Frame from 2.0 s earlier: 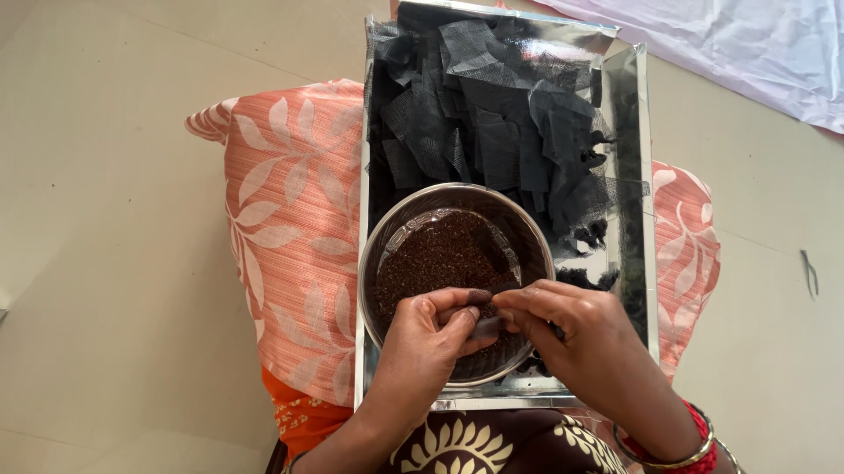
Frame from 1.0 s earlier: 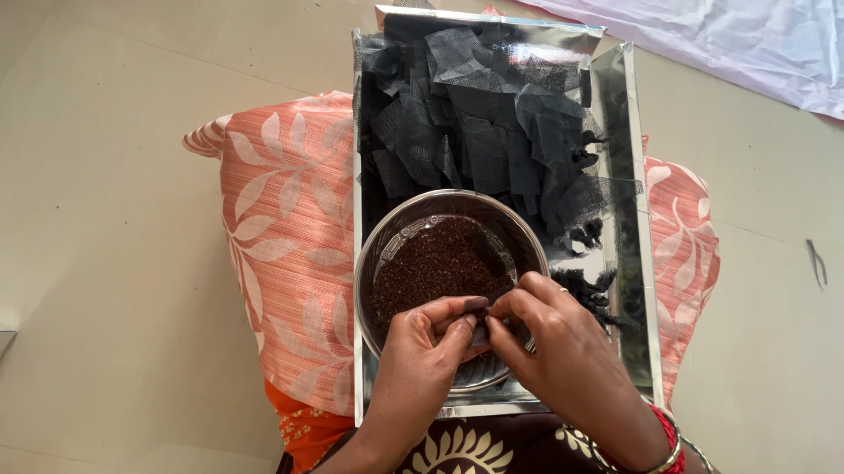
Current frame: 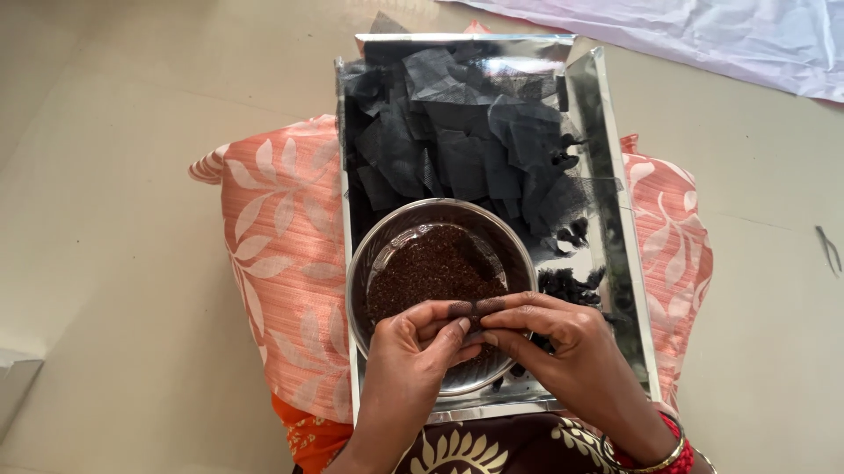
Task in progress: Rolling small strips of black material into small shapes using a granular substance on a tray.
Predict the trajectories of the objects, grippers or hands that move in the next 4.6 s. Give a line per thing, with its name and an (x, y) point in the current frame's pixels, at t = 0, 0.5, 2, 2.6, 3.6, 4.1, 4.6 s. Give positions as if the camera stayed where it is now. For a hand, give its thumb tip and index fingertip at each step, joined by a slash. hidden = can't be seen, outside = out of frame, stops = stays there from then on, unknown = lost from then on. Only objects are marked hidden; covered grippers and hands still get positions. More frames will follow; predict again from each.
black fabric square: (470, 320) (479, 316) (492, 323) (476, 324) (481, 334) (501, 332) (493, 335)
left hand: (463, 320)/(476, 307) (464, 308)/(489, 313) (480, 326)/(485, 311) (472, 318)/(477, 308) (472, 332)/(479, 329) (496, 343)/(493, 333) (488, 342)/(490, 337)
right hand: (495, 339)/(486, 320) (504, 321)/(497, 311) (498, 330)/(493, 323) (487, 332)/(480, 319) (497, 347)/(489, 332) (511, 328)/(504, 330) (515, 352)/(506, 331)

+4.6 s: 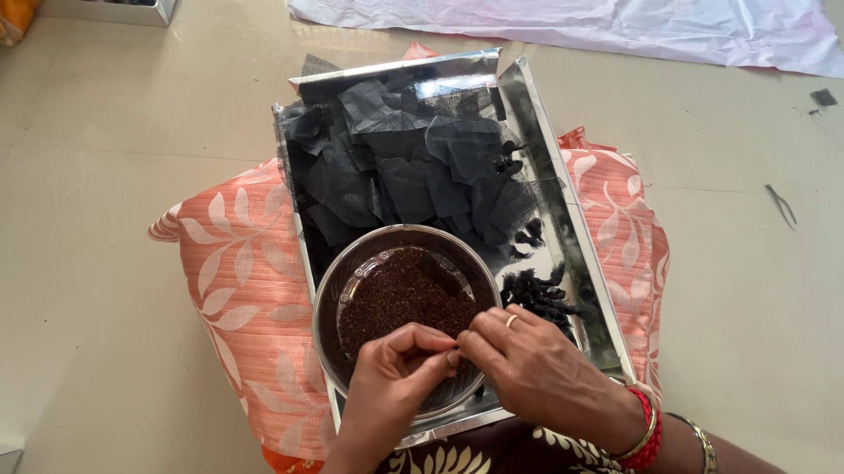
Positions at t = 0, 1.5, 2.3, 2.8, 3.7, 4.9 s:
black fabric square: (456, 348) (451, 351) (477, 378) hidden hidden hidden
black fabric square: hidden hidden hidden hidden (527, 293) (405, 306)
left hand: (453, 356)/(455, 350) (445, 353)/(431, 338) (477, 421)/(462, 409) (450, 309)/(444, 288) (464, 292)/(444, 273) (398, 321)/(397, 327)
right hand: (479, 361)/(467, 342) (452, 367)/(450, 328) (486, 367)/(510, 399) (556, 320)/(564, 322) (545, 308)/(544, 295) (454, 329)/(448, 317)

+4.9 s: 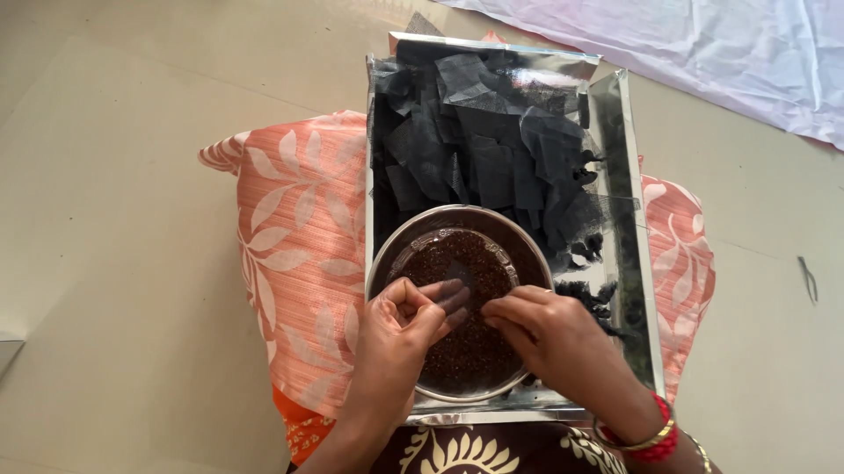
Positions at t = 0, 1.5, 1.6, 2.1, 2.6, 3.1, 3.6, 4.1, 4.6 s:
black fabric square: (451, 290) (468, 308) (462, 301) (462, 302) (479, 317) (476, 328) (477, 332) (488, 313) (485, 316)
left hand: (440, 304)/(440, 310) (447, 303)/(463, 290) (445, 301)/(457, 286) (444, 302)/(459, 290) (462, 315)/(476, 302) (470, 320)/(480, 312) (469, 326)/(481, 321) (472, 318)/(474, 299) (472, 327)/(478, 310)
right hand: (494, 323)/(488, 310) (499, 330)/(493, 314) (494, 340)/(491, 331) (498, 324)/(503, 316) (511, 333)/(497, 314) (500, 340)/(491, 322) (491, 340)/(484, 325) (513, 317)/(507, 306) (505, 323)/(498, 312)

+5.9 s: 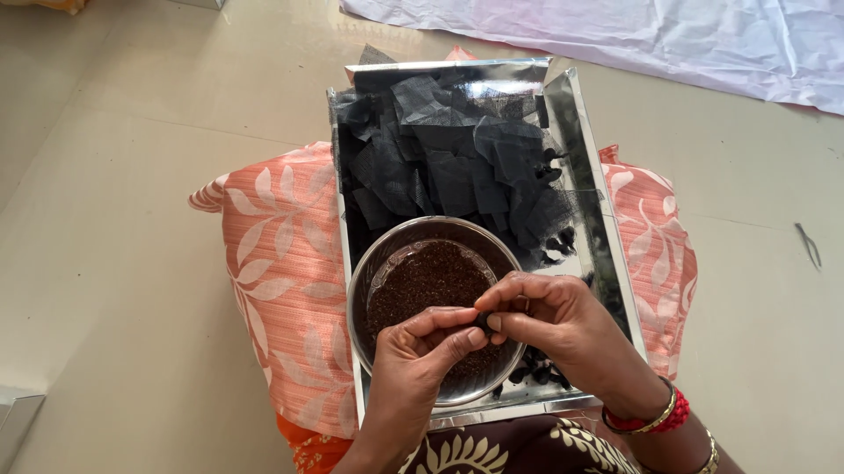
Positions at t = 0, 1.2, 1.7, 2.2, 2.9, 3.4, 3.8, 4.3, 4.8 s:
black fabric square: (484, 323) (486, 327) (487, 340) (498, 340) (493, 351) (501, 353) (485, 346) (509, 360) (505, 350)
left hand: (476, 331)/(485, 315) (485, 341)/(487, 329) (476, 336)/(474, 324) (498, 357)/(495, 348) (489, 349)/(482, 346) (500, 362)/(485, 351) (480, 342)/(463, 334) (506, 367)/(485, 374) (498, 359)/(504, 339)
right hand: (499, 322)/(482, 313) (496, 327)/(487, 329) (495, 359)/(474, 317) (502, 330)/(500, 346) (512, 366)/(508, 348) (504, 350)/(520, 372) (508, 375)/(486, 329) (518, 355)/(525, 382) (509, 353)/(518, 371)

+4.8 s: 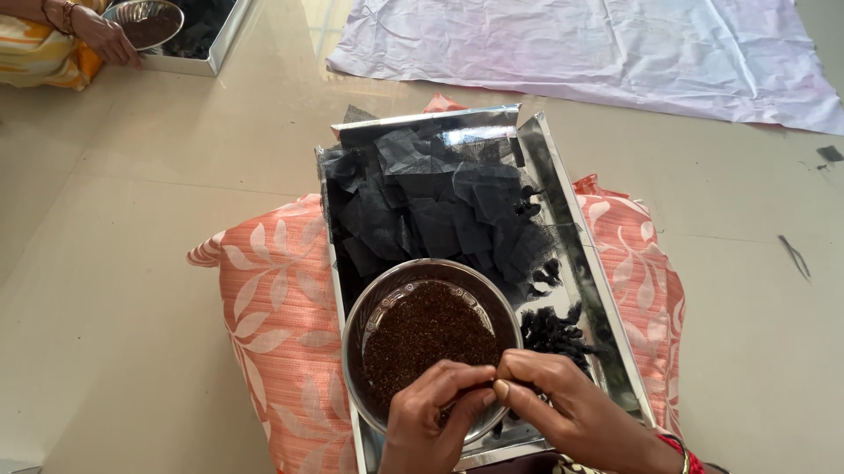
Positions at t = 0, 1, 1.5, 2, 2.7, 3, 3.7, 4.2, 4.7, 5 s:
black fabric square: (494, 383) (487, 389) (537, 353) hidden hidden hidden hidden hidden hidden hidden
black fabric square: hidden hidden hidden (548, 228) (457, 349) (433, 344) (446, 360) (458, 366) stops
left hand: (489, 393)/(493, 373) (475, 397)/(481, 389) (487, 383)/(485, 351) (487, 382)/(489, 368) (444, 349)/(450, 345) (417, 345)/(420, 330) (433, 353)/(440, 329) (445, 355)/(463, 341) stops
right hand: (499, 386)/(510, 404) (496, 401)/(497, 388) (537, 360)/(544, 358) (563, 225)/(563, 215) (469, 351)/(469, 351) (468, 355)/(461, 339) (472, 365)/(466, 354) (473, 359)/(455, 347) (478, 352)/(469, 340) (492, 373)/(474, 344)

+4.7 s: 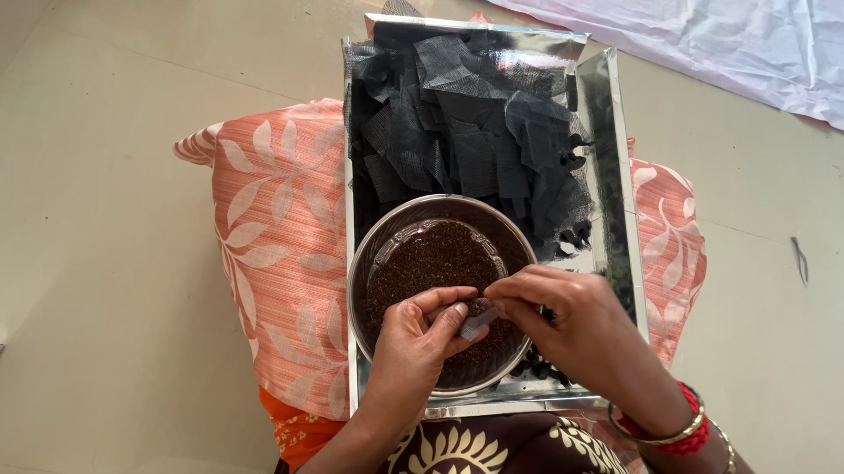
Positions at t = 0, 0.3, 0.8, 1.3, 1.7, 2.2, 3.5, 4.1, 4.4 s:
left hand: (463, 303)/(479, 291) (460, 304)/(477, 293) (466, 312)/(480, 312) (471, 315)/(478, 313) (460, 306)/(467, 288) (461, 306)/(466, 292) (468, 318)/(474, 310) (478, 321)/(473, 293) (475, 317)/(472, 298)
right hand: (501, 306)/(492, 292) (514, 331)/(501, 297) (505, 359)/(483, 317) (504, 335)/(493, 319) (505, 323)/(495, 306) (492, 323)/(482, 306) (495, 324)/(496, 300) (495, 324)/(492, 310) (499, 327)/(497, 315)

